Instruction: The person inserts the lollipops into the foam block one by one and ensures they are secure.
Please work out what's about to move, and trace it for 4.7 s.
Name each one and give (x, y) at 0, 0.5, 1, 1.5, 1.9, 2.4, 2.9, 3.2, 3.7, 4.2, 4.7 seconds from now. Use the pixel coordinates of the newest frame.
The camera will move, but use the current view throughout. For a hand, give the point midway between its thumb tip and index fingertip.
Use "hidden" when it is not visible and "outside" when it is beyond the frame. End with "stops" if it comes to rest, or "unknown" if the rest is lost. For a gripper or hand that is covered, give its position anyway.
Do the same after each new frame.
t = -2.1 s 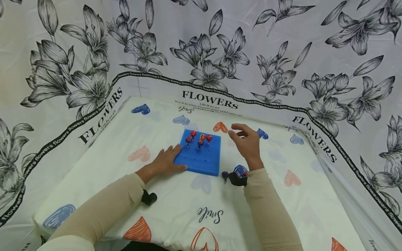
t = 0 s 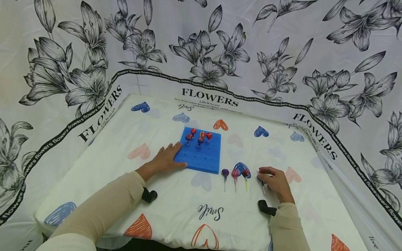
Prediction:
purple and red lollipop: (261, 181) (263, 177) (264, 154) (251, 140) (234, 132) (213, 129) (201, 133) (195, 135) (189, 143) (187, 147) (186, 148)
right hand: (255, 173) (258, 171) (262, 152) (250, 139) (231, 132) (211, 128) (198, 131) (190, 135) (183, 142) (181, 146) (179, 148)

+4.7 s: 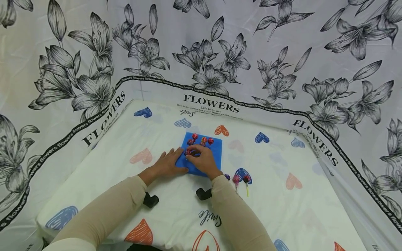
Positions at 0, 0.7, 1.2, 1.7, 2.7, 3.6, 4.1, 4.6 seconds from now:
red lollipop with yellow stick: (246, 181) (246, 181) (246, 181) (246, 181) (247, 182) (259, 164) (249, 150) (231, 140)
right hand: (181, 153) (211, 135) (239, 138) (248, 151) (243, 177) (257, 161) (247, 148) (229, 139)

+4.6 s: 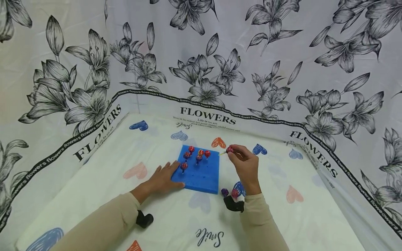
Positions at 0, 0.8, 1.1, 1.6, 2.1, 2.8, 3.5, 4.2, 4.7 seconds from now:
red lollipop with yellow stick: (228, 151) (204, 154) (199, 159) (197, 166) (195, 168) stops
right hand: (226, 150) (200, 153) (195, 158) (191, 165) (190, 168) (194, 162) (228, 146) (239, 164) (234, 179)

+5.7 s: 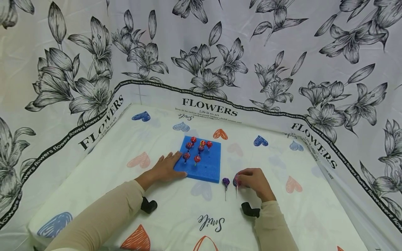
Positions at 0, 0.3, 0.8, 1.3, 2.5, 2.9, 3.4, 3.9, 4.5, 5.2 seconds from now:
pink lollipop with pink stick: (237, 181) (243, 165) (234, 147) (223, 141) (212, 150) stops
right hand: (233, 177) (239, 162) (231, 145) (220, 139) (208, 149) (210, 148) (222, 144) (226, 159) (223, 177) (226, 175)

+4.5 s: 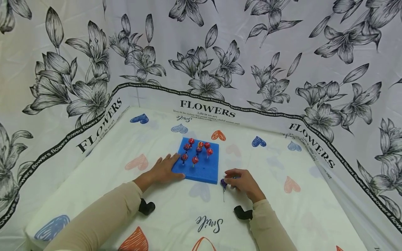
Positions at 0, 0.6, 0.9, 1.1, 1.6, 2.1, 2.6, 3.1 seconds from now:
purple and red lollipop: (224, 184) (227, 179) (230, 167) (228, 158) (217, 148) (208, 153) (207, 158) hidden
right hand: (221, 178) (223, 175) (226, 165) (225, 155) (215, 146) (205, 150) (202, 156) unknown

